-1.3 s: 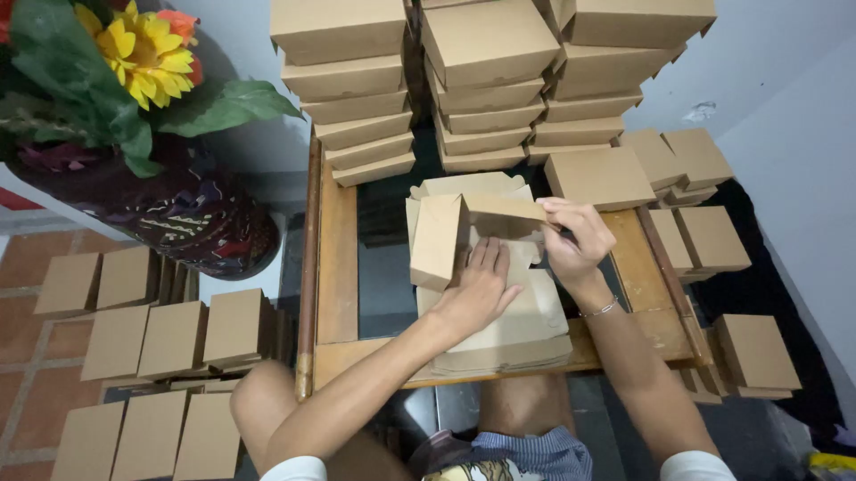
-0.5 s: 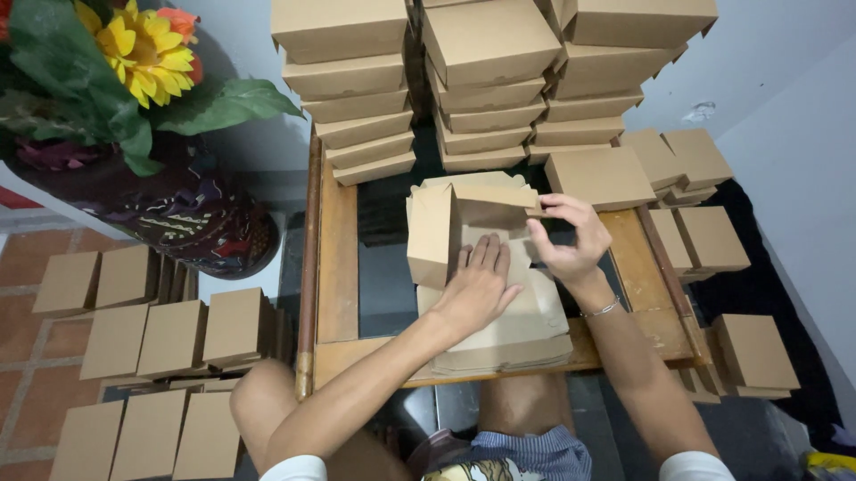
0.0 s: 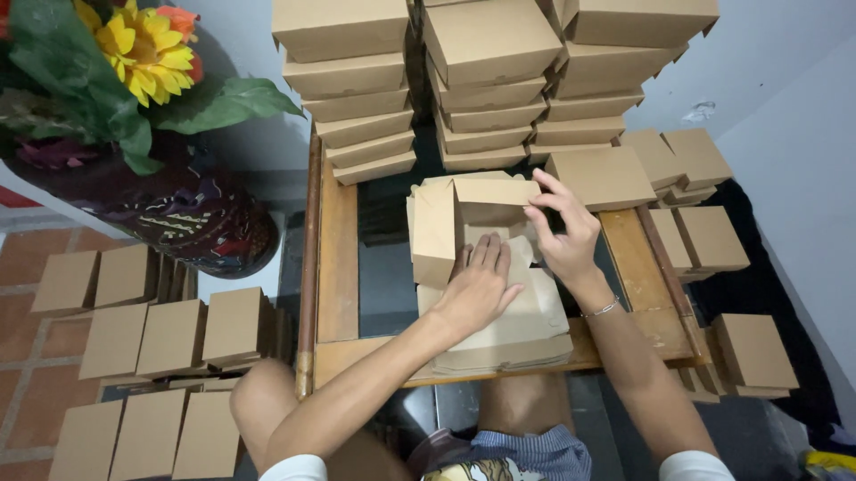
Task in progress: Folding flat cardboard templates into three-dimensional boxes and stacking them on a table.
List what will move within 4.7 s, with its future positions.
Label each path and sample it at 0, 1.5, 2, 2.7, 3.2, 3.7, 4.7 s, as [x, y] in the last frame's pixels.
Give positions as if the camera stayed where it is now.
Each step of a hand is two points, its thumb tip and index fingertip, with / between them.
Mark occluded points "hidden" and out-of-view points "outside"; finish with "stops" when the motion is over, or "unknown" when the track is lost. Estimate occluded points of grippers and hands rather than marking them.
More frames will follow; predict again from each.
partly folded brown cardboard clamshell box: [465, 226] [445, 252] [442, 249] [413, 235] stops
left hand: [522, 289]/[504, 247] [508, 234]/[495, 226] [517, 244]/[512, 234] [482, 221]/[481, 209] [477, 218]/[479, 214] [477, 215]/[475, 208] [473, 213]/[470, 207]
right hand: [528, 202]/[530, 200] [502, 229]/[510, 217] [505, 235]/[506, 218] [477, 200]/[468, 197] [479, 211]/[470, 205] [480, 198]/[475, 200] [471, 203]/[469, 199]

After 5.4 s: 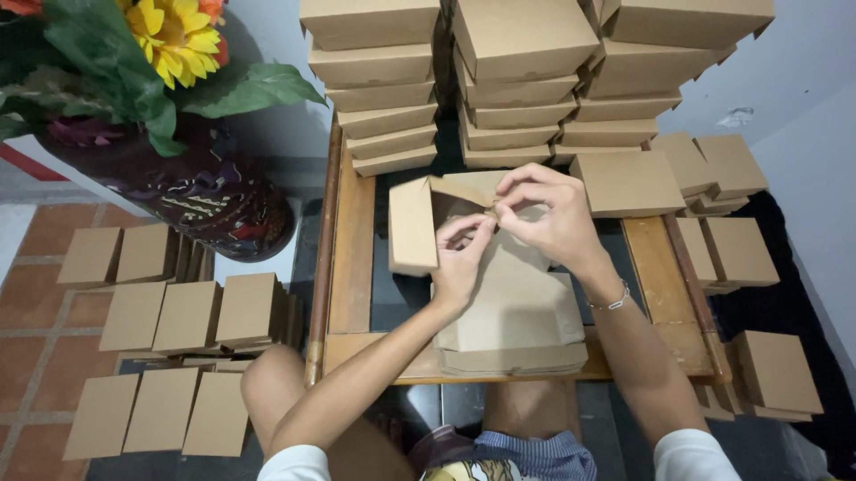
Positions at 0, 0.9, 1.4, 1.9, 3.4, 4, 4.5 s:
right hand: [496, 207]/[496, 210] [492, 197]/[487, 197] [496, 203]/[493, 203] [495, 206]/[493, 204] [487, 209]/[494, 196] [476, 221]/[487, 199] [481, 223]/[488, 203]

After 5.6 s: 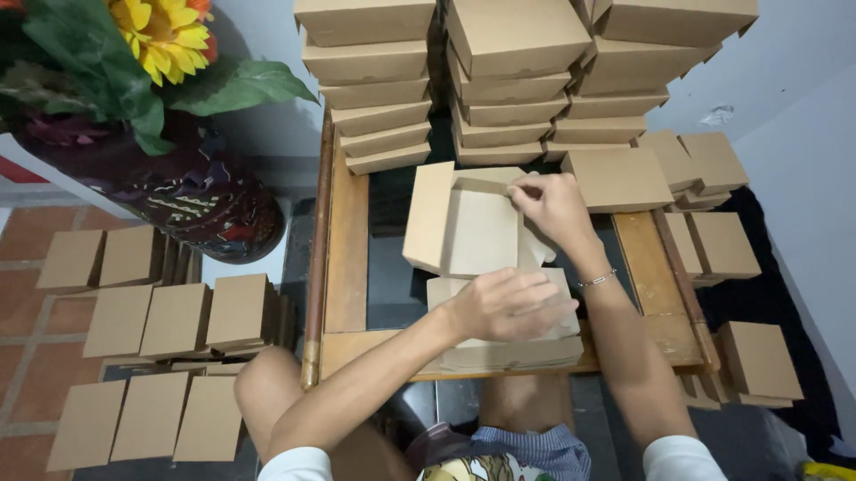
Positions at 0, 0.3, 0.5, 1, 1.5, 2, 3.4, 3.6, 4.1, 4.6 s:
partly folded brown cardboard clamshell box: [464, 222] [480, 225] [482, 226] [479, 229] [473, 237] stops
left hand: [553, 323]/[570, 311] [543, 336]/[555, 312] [514, 324]/[537, 285] [393, 221]/[429, 179] [397, 182]/[438, 180] [405, 173]/[444, 182] stops

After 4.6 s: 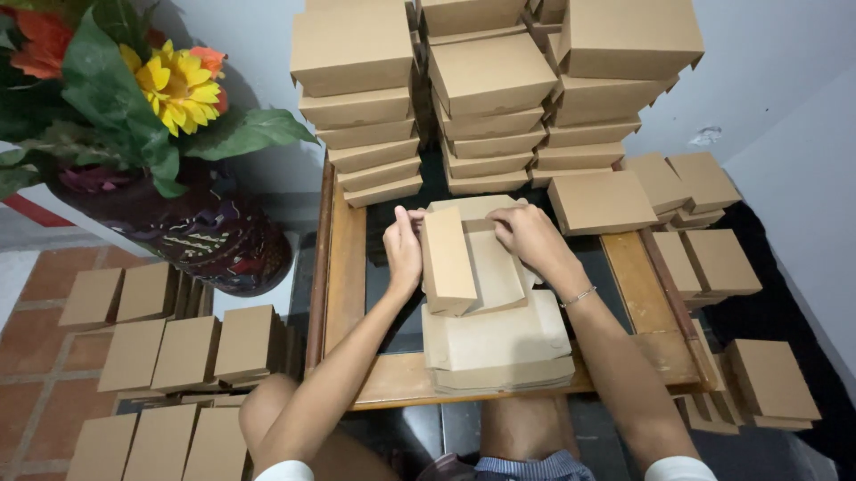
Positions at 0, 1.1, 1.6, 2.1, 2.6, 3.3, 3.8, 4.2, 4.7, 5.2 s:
partly folded brown cardboard clamshell box: [467, 262] [472, 254] [473, 254] [468, 254] [469, 234] [468, 237] [469, 245] [466, 236] [460, 234] [475, 253]
left hand: [396, 209]/[433, 217] [402, 208]/[432, 216] [402, 208]/[431, 216] [403, 209]/[427, 204] [405, 214]/[431, 208] [402, 214]/[432, 212] [405, 214]/[434, 213] [405, 213]/[434, 212] [391, 219]/[435, 215] [400, 227]/[441, 216]
right hand: [495, 225]/[485, 220] [500, 218]/[491, 216] [497, 225]/[493, 223] [497, 197]/[497, 193] [493, 212]/[499, 181] [502, 223]/[487, 199] [495, 223]/[494, 209] [504, 224]/[499, 218] [497, 232]/[506, 240] [513, 203]/[510, 177]

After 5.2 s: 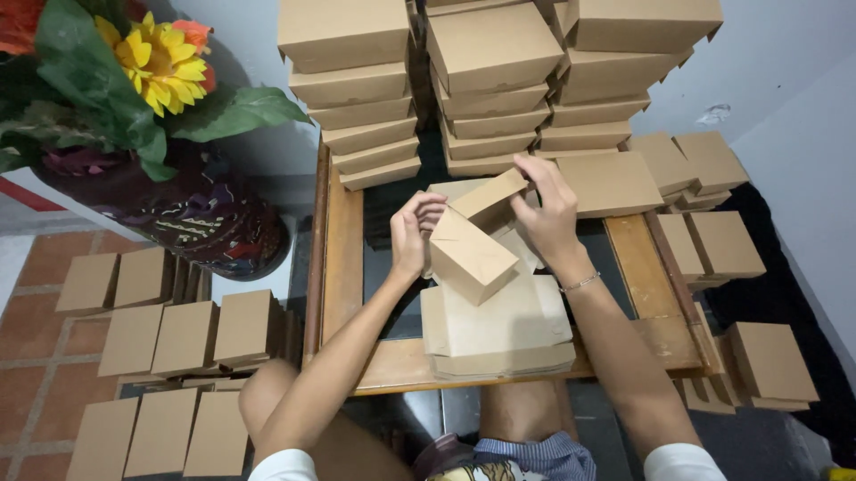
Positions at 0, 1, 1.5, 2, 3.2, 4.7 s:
partly folded brown cardboard clamshell box: [477, 237] [492, 244] [469, 242] [469, 239] [478, 223] [473, 216]
left hand: [400, 210]/[442, 197] [407, 205]/[444, 200] [402, 200]/[441, 197] [404, 198]/[442, 198] [489, 281]/[463, 185] [476, 262]/[445, 173]
right hand: [517, 184]/[515, 156] [525, 174]/[514, 168] [509, 210]/[504, 212] [506, 210]/[508, 214] [504, 199]/[505, 195] [500, 251]/[495, 149]

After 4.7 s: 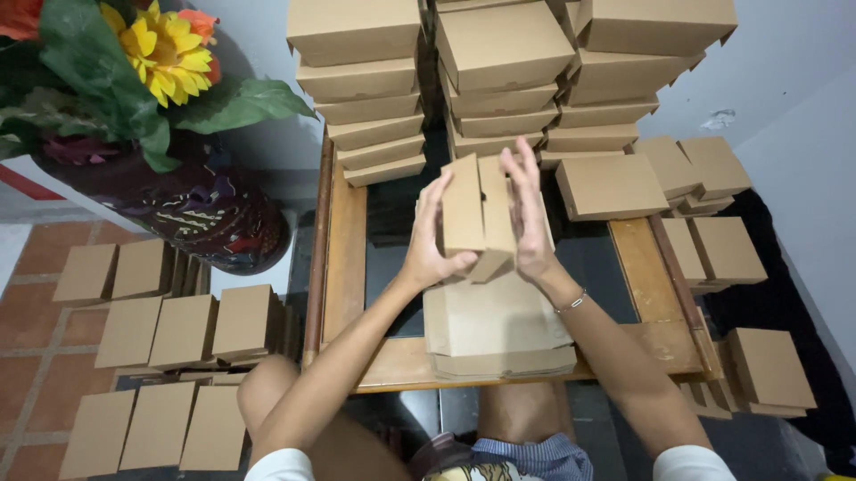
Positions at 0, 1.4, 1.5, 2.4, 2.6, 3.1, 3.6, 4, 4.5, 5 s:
partly folded brown cardboard clamshell box: [479, 216] [471, 232] [471, 233] [474, 231] [475, 231] [475, 233] [472, 235] stops
left hand: [481, 263]/[451, 172] [481, 260]/[480, 213] [481, 260]/[481, 214] [481, 246]/[481, 226] [471, 235]/[472, 220] [480, 239]/[479, 223] [432, 215]/[434, 192] [427, 195]/[430, 190] [437, 198]/[432, 190] [439, 203]/[436, 192]
right hand: [506, 252]/[502, 150] [474, 272]/[465, 182] [475, 271]/[464, 182] [494, 251]/[470, 179] [510, 236]/[480, 174] [501, 247]/[475, 178] [496, 251]/[472, 179] [487, 268]/[461, 188] stops

